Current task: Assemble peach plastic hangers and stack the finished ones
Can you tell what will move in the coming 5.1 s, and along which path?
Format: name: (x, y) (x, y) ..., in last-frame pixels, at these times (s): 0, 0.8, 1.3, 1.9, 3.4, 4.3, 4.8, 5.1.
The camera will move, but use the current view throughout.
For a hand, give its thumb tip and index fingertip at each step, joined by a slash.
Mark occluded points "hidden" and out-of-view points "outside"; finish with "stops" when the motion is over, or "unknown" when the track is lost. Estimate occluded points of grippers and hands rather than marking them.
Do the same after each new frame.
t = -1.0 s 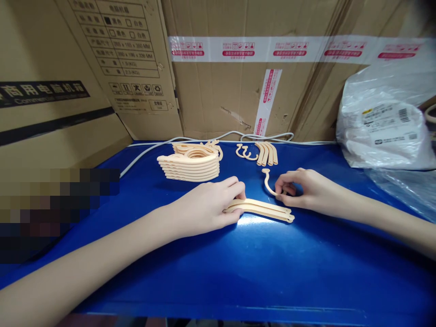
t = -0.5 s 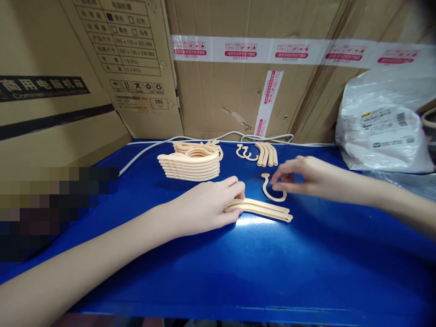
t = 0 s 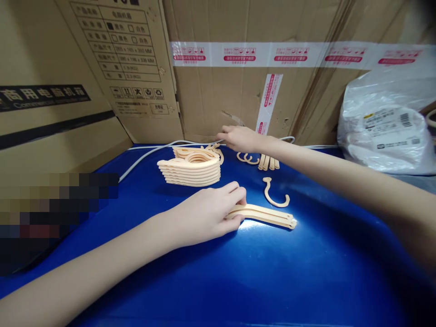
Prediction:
peach plastic hanger center connector: (218, 153) (217, 152) (212, 147) (234, 143) (242, 189) (246, 189) stops
left hand: (242, 216)/(241, 214) (241, 217)/(240, 213) (241, 217)/(240, 213) (241, 217)/(241, 214) (231, 197)/(239, 187) (236, 201)/(241, 197) (237, 198)/(238, 195) (238, 197)/(241, 196)
right hand: (229, 141)/(216, 140) (212, 144)/(211, 146) (215, 145)/(217, 148) (249, 136)/(249, 142) (256, 187)/(249, 186) (261, 174)/(257, 177) (268, 182)/(262, 183) (274, 186)/(273, 191)

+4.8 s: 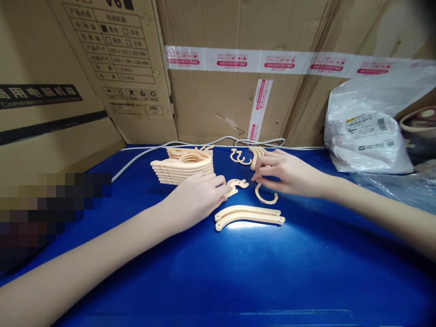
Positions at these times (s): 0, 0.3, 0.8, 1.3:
peach plastic hanger hook: (261, 197) (263, 196) (257, 164) (252, 170)
left hand: (228, 197)/(229, 194) (229, 196)/(232, 194) (231, 195)/(230, 196) (234, 225)/(230, 214)
right hand: (258, 181)/(253, 182) (263, 185)/(263, 190) (254, 176)/(255, 182) (250, 179)/(250, 185)

